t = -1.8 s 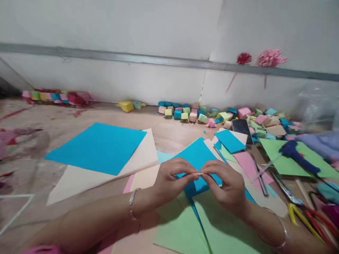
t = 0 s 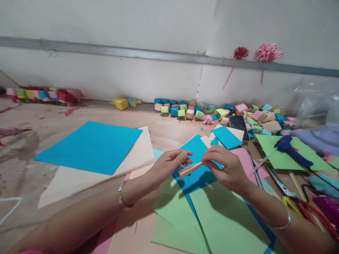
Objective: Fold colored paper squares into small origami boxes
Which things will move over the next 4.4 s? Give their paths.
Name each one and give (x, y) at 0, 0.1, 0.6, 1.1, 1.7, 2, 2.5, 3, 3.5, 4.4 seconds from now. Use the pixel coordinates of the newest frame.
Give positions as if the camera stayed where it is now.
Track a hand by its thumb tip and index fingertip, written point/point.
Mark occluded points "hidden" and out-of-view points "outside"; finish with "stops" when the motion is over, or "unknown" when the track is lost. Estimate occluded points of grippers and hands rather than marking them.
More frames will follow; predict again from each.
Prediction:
left hand: (190, 154)/(194, 156) (195, 163)/(192, 159) (188, 168)/(187, 174) (183, 166)/(186, 164) (182, 169)/(181, 175) (181, 170)/(180, 175) (183, 166)/(180, 173) (180, 167)/(179, 171) (184, 170)/(183, 174) (182, 202)/(172, 193)
right hand: (207, 160)/(202, 166) (206, 161)/(203, 166) (198, 164)/(198, 171) (196, 166)/(194, 168) (193, 168)/(190, 166) (207, 171)/(204, 176) (202, 161)/(201, 165) (198, 171)/(197, 173) (202, 172)/(198, 177) (212, 186)/(208, 186)

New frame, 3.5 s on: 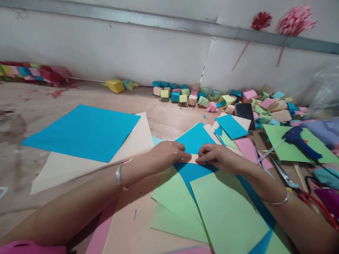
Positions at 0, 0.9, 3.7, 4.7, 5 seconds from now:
small peach origami paper: (193, 159) (191, 159) (195, 167) (194, 157) (194, 157)
left hand: (184, 159)/(183, 163) (182, 190)/(171, 182) (184, 168)/(183, 172) (183, 163)/(185, 170) (193, 170)/(186, 171)
right hand: (203, 162)/(199, 166) (213, 176)/(208, 175) unknown

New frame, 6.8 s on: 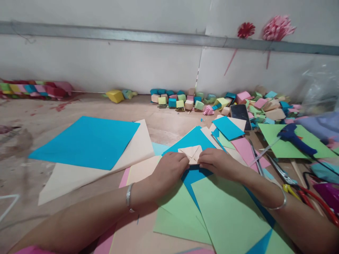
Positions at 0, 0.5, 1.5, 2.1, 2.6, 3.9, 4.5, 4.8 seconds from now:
small peach origami paper: (191, 155) (191, 156) (191, 156) (189, 156) (190, 160) (183, 153) (192, 167) (191, 166)
left hand: (187, 164)/(183, 169) (187, 157)/(185, 162) (186, 157)/(186, 152) (187, 160)/(187, 144) (187, 158)/(184, 160) (187, 164)/(192, 160) (199, 168)/(197, 183) (199, 167)/(197, 181)
right hand: (200, 165)/(201, 168) (198, 157)/(199, 161) (198, 155)/(202, 158) (197, 156)/(192, 144) (198, 155)/(197, 159) (200, 165)/(190, 158) (198, 167)/(199, 170) (197, 165)/(195, 165)

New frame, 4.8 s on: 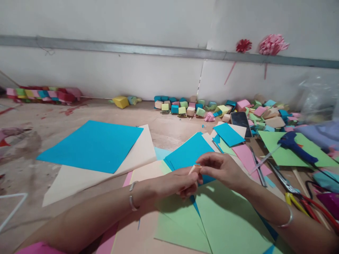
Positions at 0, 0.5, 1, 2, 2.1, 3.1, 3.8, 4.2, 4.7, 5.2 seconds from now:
small peach origami paper: (193, 171) (193, 170) (194, 179) (199, 171) (198, 173) (198, 178) (195, 181) stops
left hand: (201, 172)/(199, 186) (189, 191)/(198, 179) (192, 196)/(194, 190) (201, 178)/(199, 179) (202, 178)/(197, 178) (200, 177)/(196, 179) (197, 176)/(193, 180) (197, 172)/(193, 178) (197, 172)/(194, 178) (199, 177)/(196, 176)
right hand: (199, 170)/(198, 170) (205, 169)/(195, 167) (201, 175)/(200, 178) (208, 172)/(204, 178) (207, 173)/(203, 180) (203, 179)/(202, 185) (202, 178)/(203, 186) (205, 175)/(202, 177) (199, 175)/(202, 180) (202, 167)/(203, 173)

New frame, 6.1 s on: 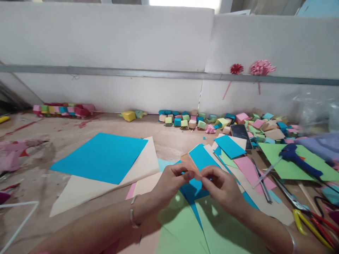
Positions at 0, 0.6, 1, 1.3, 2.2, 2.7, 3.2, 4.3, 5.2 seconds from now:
small peach origami paper: (191, 166) (196, 174) (197, 177) (197, 179) (196, 180) (196, 180) (199, 185) (198, 178) (197, 178)
left hand: (198, 174)/(199, 177) (196, 177)/(197, 181) (196, 185)/(199, 188) (196, 186)/(196, 191) (199, 189)/(196, 193) (197, 190)/(193, 191) (196, 195)/(195, 195) (197, 181)/(192, 189) (194, 185)/(189, 187)
right hand: (202, 177)/(202, 180) (207, 180)/(206, 173) (208, 178)/(207, 179) (205, 180)/(205, 181) (205, 178)/(205, 178) (204, 176)/(205, 178) (207, 179)/(202, 183) (206, 175)/(202, 178) (206, 177)/(204, 181)

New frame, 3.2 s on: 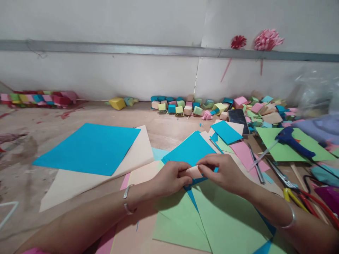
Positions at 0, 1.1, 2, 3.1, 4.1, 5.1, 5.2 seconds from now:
small peach origami paper: (194, 172) (192, 166) (193, 165) (194, 164) (193, 165) stops
left hand: (191, 181)/(190, 182) (192, 169)/(187, 177) (189, 172)/(184, 174) (189, 179)/(190, 180) (194, 192)/(186, 168) (196, 201)/(180, 178) (195, 201)/(181, 178)
right hand: (202, 167)/(197, 171) (201, 163)/(197, 165) (201, 163)/(199, 168) (209, 177)/(207, 181) (209, 179)/(208, 183) (214, 168)/(207, 163) (212, 170)/(202, 161)

